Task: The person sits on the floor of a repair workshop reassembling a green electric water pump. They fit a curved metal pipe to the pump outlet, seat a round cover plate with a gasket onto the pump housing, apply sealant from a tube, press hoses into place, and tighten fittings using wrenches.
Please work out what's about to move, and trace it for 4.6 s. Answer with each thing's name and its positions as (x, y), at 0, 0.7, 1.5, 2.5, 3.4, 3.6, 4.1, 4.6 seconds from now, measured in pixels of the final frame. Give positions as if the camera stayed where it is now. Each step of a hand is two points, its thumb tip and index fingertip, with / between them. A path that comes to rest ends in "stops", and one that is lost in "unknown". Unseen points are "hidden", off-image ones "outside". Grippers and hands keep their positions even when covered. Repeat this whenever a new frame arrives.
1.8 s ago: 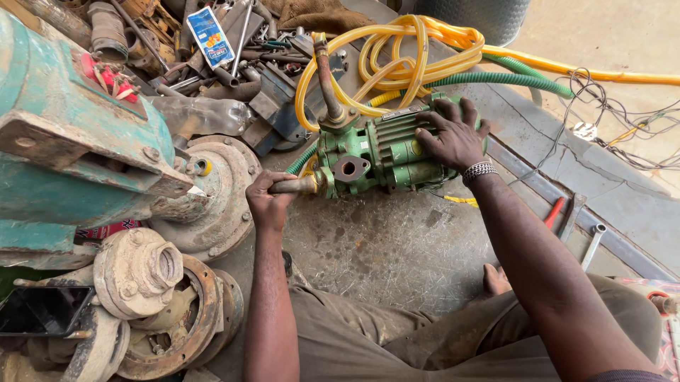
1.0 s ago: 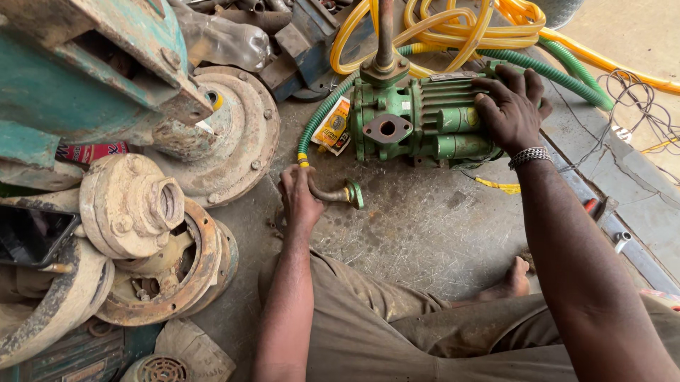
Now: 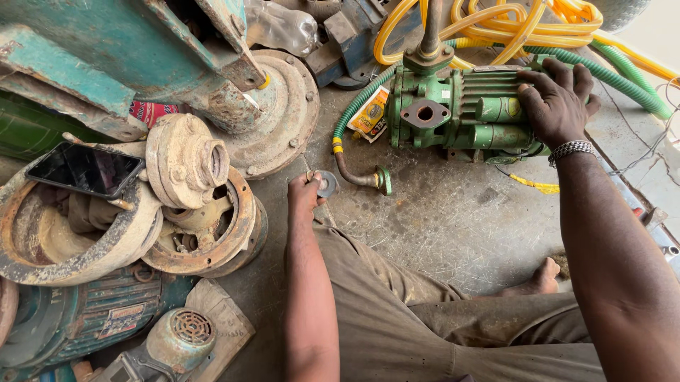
dark oval gasket with mesh centre: (325, 185) (293, 182) (362, 153) (435, 120) (432, 125) stops
left hand: (321, 173)/(322, 172) (274, 172)/(283, 170) (344, 150)/(353, 149) (416, 139)/(412, 109) (424, 138)/(418, 119) stops
right hand: (522, 92)/(522, 76) (306, 236)/(287, 207) (439, 191)/(433, 175) (443, 146)/(449, 100) (439, 153)/(439, 109) stops

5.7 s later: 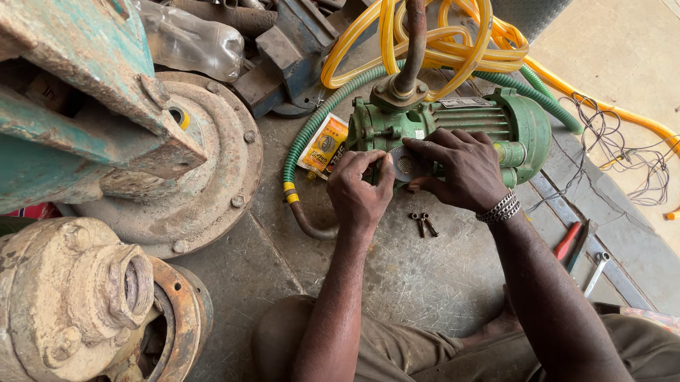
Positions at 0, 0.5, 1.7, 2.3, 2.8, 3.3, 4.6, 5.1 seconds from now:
dark oval gasket with mesh centre: (405, 163) (401, 164) (386, 160) (395, 160) (399, 160) (400, 159) (412, 171) outside
left hand: (389, 156)/(381, 153) (385, 156)/(379, 150) (369, 156)/(366, 145) (383, 160)/(379, 149) (391, 173)/(380, 145) (392, 173)/(378, 142) (395, 181)/(399, 181) (394, 165)/(395, 151)
right hand: (409, 191)/(406, 140) (406, 191)/(403, 140) (392, 185)/(391, 139) (399, 186)/(395, 138) (406, 185)/(401, 136) (406, 185)/(400, 136) (462, 186)/(488, 111) (678, 213)/(651, 191)

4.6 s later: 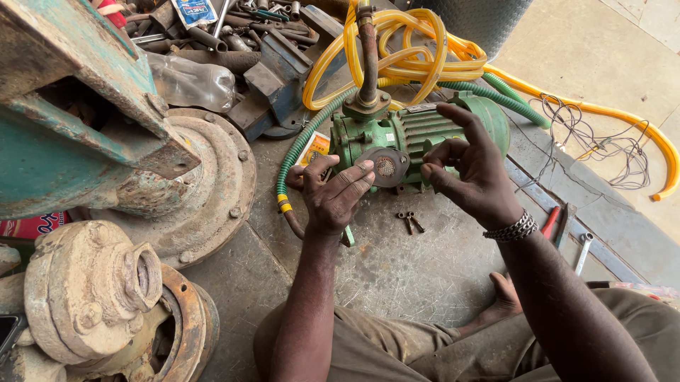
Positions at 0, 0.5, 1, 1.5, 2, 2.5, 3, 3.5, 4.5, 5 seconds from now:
dark oval gasket with mesh centre: (385, 167) (611, 159) (558, 132) (483, 138) (406, 166) (370, 156) (380, 160) (374, 164) (378, 161) (379, 161)
left hand: (371, 177)/(374, 177) (368, 163)/(365, 149) (361, 169)/(364, 159) (367, 171)/(372, 160) (392, 170)/(388, 156) (358, 153)/(353, 140) (371, 165)/(368, 148) (372, 173)/(367, 157) (377, 178)/(365, 149) (378, 177)/(365, 150)
right hand: (425, 171)/(439, 107) (598, 165)/(576, 152) (565, 122)/(555, 139) (503, 138)/(499, 153) (449, 154)/(432, 149) (391, 160)/(385, 138) (396, 162)/(391, 146) (393, 171)/(381, 151) (383, 184)/(383, 144) (383, 183)/(383, 143)

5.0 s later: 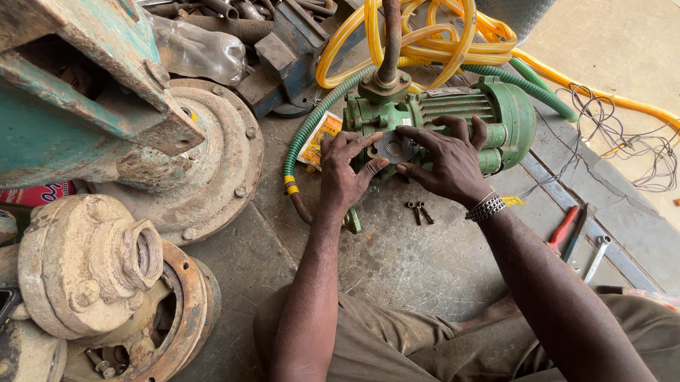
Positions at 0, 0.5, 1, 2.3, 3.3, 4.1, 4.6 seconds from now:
curved metal pipe with green flange on a hose: (306, 216) (306, 216) (306, 216) (314, 217) (348, 190) (305, 216) (296, 220)
dark metal bolt: (427, 215) (427, 215) (427, 215) (427, 215) (430, 210) (432, 208) (410, 208)
left hand: (391, 164)/(379, 134) (389, 164)/(378, 135) (389, 165)/(378, 136) (309, 190)/(283, 194) (325, 181)/(325, 162) (298, 172)/(288, 179) (327, 183)/(309, 163)
right hand: (396, 171)/(400, 128) (400, 170)/(405, 130) (399, 171)/(404, 130) (407, 160)/(421, 98) (421, 211)/(434, 202) (424, 206)/(427, 197) (412, 216)/(412, 210)

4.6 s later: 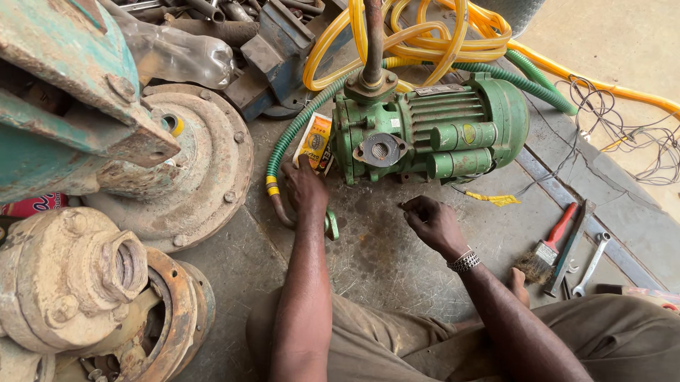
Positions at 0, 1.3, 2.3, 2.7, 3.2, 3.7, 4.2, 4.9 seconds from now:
yellow grease pouch: (316, 143) (399, 240) (393, 252) (402, 256) (406, 262) (384, 253) (378, 251) (376, 240)
small yellow cap: hidden (413, 202) (424, 236) (430, 243) (433, 240) (413, 214) (408, 217) hidden
dark metal bolt: (405, 208) (428, 202) (418, 196) (417, 196) (434, 199) hidden hidden hidden
left hand: (321, 184)/(303, 164) (402, 221)/(394, 208) (410, 241)/(406, 220) (416, 237)/(409, 217) (425, 251)/(416, 225) (403, 224)/(394, 219) (399, 225)/(391, 216) (391, 210)/(375, 210)
right hand: (407, 215)/(408, 209) (427, 208)/(423, 198) (418, 201)/(417, 194) (419, 200)/(418, 193) (434, 204)/(433, 198) (413, 211)/(412, 209) (407, 216)/(406, 210) (437, 201)/(442, 198)

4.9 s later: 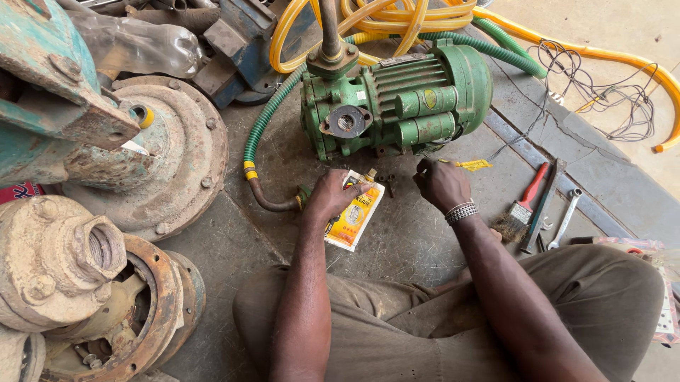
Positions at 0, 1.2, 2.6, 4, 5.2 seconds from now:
curved metal pipe with green flange on a hose: (270, 206) (270, 206) (270, 206) (323, 114) (339, 91)
yellow grease pouch: (353, 213) (363, 200) (391, 222) (418, 222) (418, 222)
dark metal bolt: hidden (392, 178) (409, 167) (420, 124) (363, 99)
left hand: (369, 186)/(355, 187) (374, 190)/(364, 178) (402, 205)/(391, 188) (346, 128)/(333, 109) (349, 106)/(335, 83)
right hand: (415, 174)/(420, 171) (397, 174)/(401, 176) (426, 158)/(419, 160) (436, 121)/(437, 114) (367, 104)/(372, 94)

